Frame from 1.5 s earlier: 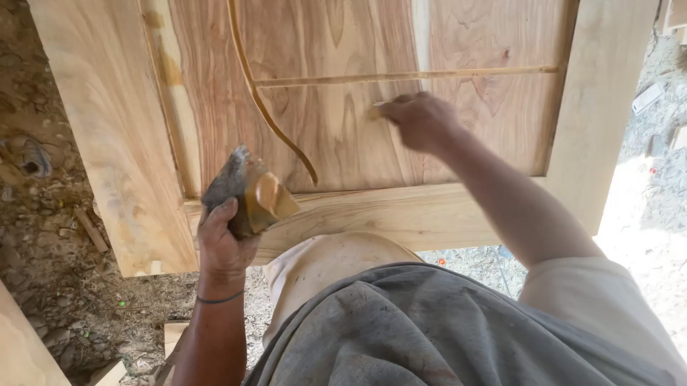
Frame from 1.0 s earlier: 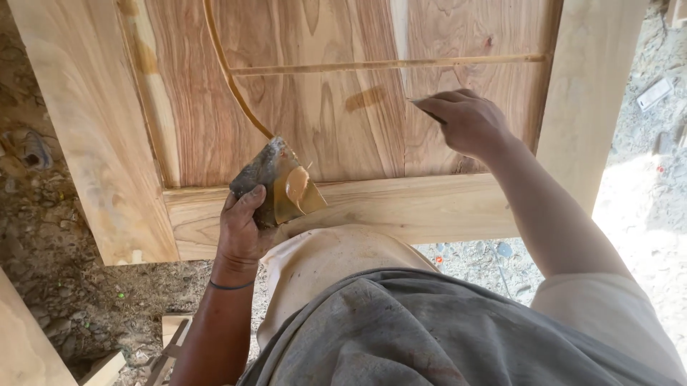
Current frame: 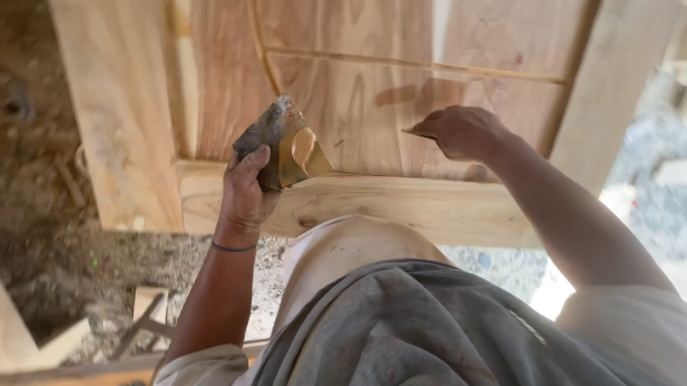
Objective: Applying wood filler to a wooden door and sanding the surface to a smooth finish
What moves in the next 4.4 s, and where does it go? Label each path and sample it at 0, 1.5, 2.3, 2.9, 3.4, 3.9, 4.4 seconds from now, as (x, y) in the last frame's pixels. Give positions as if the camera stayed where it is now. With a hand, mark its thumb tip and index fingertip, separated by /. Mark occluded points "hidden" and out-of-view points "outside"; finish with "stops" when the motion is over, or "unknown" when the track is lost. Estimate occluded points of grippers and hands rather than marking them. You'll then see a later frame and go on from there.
wide metal plate with tan wood filler: (283, 145) (228, 220) (338, 278) (348, 279) (356, 255) (373, 152) (293, 145)
small metal putty scraper: (420, 132) (448, 133) (448, 147) (447, 156) (426, 151) (413, 151) (432, 153)
left hand: (267, 141)/(275, 128) (220, 236)/(223, 219) (335, 295)/(332, 280) (341, 291)/(339, 275) (343, 265)/(344, 243) (370, 158)/(373, 147) (281, 158)/(280, 134)
right hand: (434, 131)/(413, 131) (455, 150)/(440, 154) (454, 157)/(445, 164) (463, 170)/(455, 177) (442, 164)/(419, 160) (425, 165)/(406, 161) (435, 173)/(426, 174)

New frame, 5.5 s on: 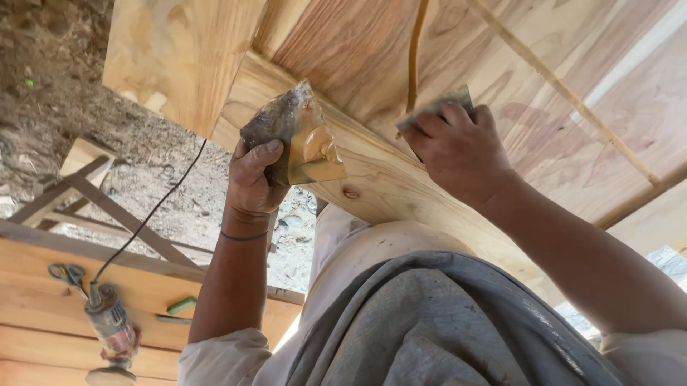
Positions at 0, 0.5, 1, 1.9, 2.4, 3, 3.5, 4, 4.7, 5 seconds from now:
wide metal plate with tan wood filler: (293, 137) (468, 137) (531, 191) (427, 235) (453, 243) (509, 236) (446, 227) (436, 225) (427, 222) (452, 240)
small metal putty scraper: (435, 113) (582, 197) (587, 236) (554, 216) (557, 222) (666, 247) (647, 212) (630, 216) (613, 219) (639, 207)
left hand: (278, 145)/(286, 113) (463, 138)/(477, 111) (536, 190)/(543, 165) (415, 243)/(422, 227) (445, 253)/(449, 223) (505, 240)/(510, 218) (439, 235)/(443, 204) (426, 233)/(430, 200) (415, 232)/(415, 198) (440, 244)/(450, 225)
right hand: (425, 142)/(408, 127) (595, 222)/(565, 206) (581, 265)/(556, 250) (550, 231)/(535, 226) (580, 232)/(544, 219) (684, 267)/(655, 244) (678, 238)/(623, 228) (657, 241)/(606, 230) (659, 238)/(594, 233) (643, 216)/(617, 194)

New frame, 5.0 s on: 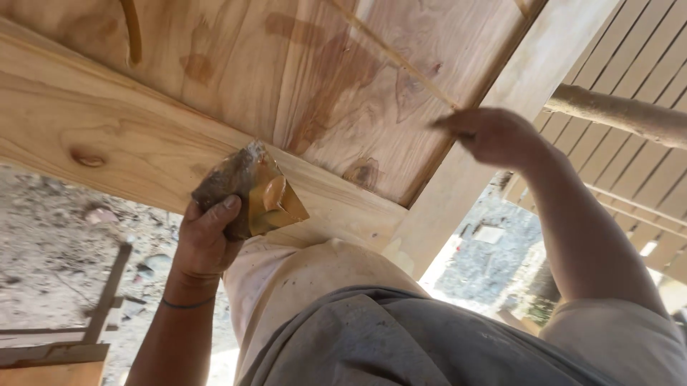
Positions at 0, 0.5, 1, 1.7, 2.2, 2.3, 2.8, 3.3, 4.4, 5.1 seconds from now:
wide metal plate with tan wood filler: (252, 193) (301, 201) (293, 246) (263, 342) (426, 253) (445, 275) (417, 259) (399, 214) (471, 240) (441, 267)
small metal putty scraper: (449, 127) (398, 110) (406, 95) (389, 81) (499, 267) (496, 227) (474, 121) (502, 81) (480, 88) (457, 120)
left hand: (237, 200)/(245, 173) (286, 204)/(295, 183) (278, 252)/(288, 227) (248, 359)/(249, 335) (426, 259)/(417, 227) (471, 292)/(442, 283) (414, 265)/(401, 246) (394, 224)/(382, 199) (470, 255)/(456, 240) (444, 275)/(438, 273)
right hand: (453, 134)/(429, 119) (402, 134)/(387, 118) (417, 117)/(409, 96) (383, 86)/(388, 101) (506, 278)/(495, 281) (510, 225)/(490, 232) (488, 124)/(469, 123) (515, 82)/(493, 85) (488, 90)/(466, 88) (458, 122)/(442, 118)

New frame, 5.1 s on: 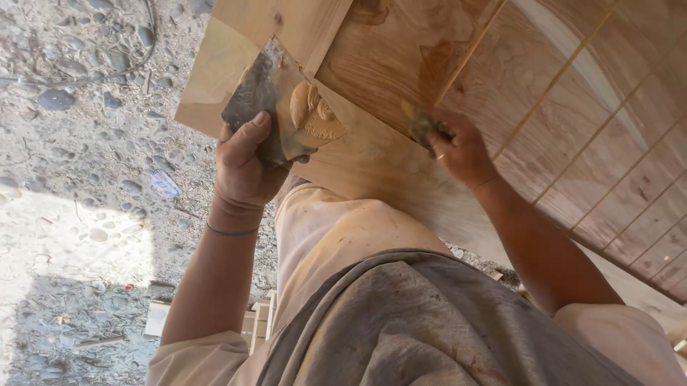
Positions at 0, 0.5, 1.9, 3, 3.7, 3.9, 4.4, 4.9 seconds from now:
wide metal plate with tan wood filler: (281, 107) (336, 125) (433, 144) (479, 172) (519, 172) (505, 162) (535, 106) (508, 151)
small metal putty scraper: (424, 127) (438, 135) (534, 179) (580, 226) (563, 211) (549, 218) (603, 171) (613, 138)
left hand: (264, 118)/(269, 105) (322, 133)/(326, 115) (424, 150)/(432, 136) (479, 182)/(476, 158) (519, 176)/(519, 159) (507, 156)/(511, 140) (534, 101)/(533, 88) (512, 155)/(505, 130)
right hand: (421, 129)/(426, 110) (442, 139)/(443, 127) (540, 190)/(521, 179) (573, 239)/(576, 218) (562, 226)/(558, 208) (550, 224)/(542, 214) (602, 186)/(600, 168) (634, 161)/(600, 131)

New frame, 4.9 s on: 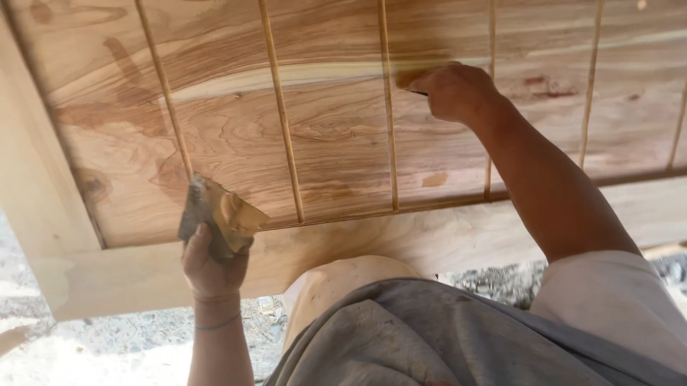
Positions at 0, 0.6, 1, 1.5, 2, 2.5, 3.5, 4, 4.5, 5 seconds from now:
wide metal plate with tan wood filler: (220, 218) (275, 224) (238, 228) (217, 219) (221, 192) (160, 231) (176, 261) (186, 257) (232, 192) (283, 163)
small metal putty scraper: (414, 85) (348, 147) (245, 88) (234, 82) (243, 171) (202, 135) (165, 78) (146, 98) (266, 181) (519, 170)
left hand: (207, 228)/(211, 201) (262, 232)/(269, 216) (228, 237)/(235, 225) (209, 224)/(218, 204) (213, 196)/(219, 191) (151, 236)/(160, 224) (166, 271)/(174, 248) (181, 265)/(179, 244) (221, 192)/(222, 171) (272, 166)/(280, 147)
right hand: (454, 92)/(403, 85) (362, 155)/(349, 146) (259, 97)/(246, 89) (251, 87)/(234, 84) (260, 178)/(235, 184) (216, 149)/(212, 153) (162, 52)/(166, 79) (168, 103)/(160, 108) (270, 198)/(255, 196) (532, 188)/(512, 166)

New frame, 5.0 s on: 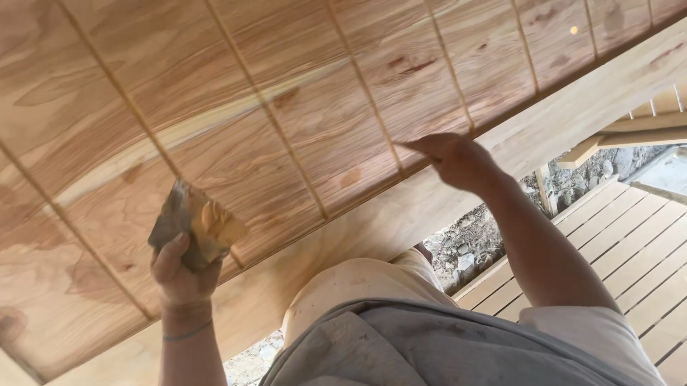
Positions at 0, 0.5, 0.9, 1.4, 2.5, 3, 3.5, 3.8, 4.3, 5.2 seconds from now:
wide metal plate with tan wood filler: (196, 225) (343, 236) (356, 261) (342, 218) (302, 260) (329, 222) (337, 205) (342, 211) (436, 177) (425, 287)
small metal putty scraper: (413, 147) (393, 53) (379, 64) (395, 62) (359, 172) (456, 142) (426, 167) (423, 154) (468, 136) (411, 150)
left hand: (185, 233)/(187, 212) (341, 248)/(331, 224) (355, 272)/(345, 246) (337, 227)/(336, 209) (294, 271)/(289, 255) (321, 232)/(319, 218) (330, 212)/(328, 199) (334, 213)/(331, 203) (427, 177)/(422, 171) (427, 297)/(408, 284)
right hand: (430, 158)/(407, 146) (420, 54)/(387, 53) (388, 71)/(370, 65) (417, 64)/(383, 60) (374, 170)/(371, 177) (473, 144)/(452, 145) (445, 169)/(425, 168) (441, 154)/(423, 161) (492, 132)/(479, 138) (426, 155)/(417, 168)

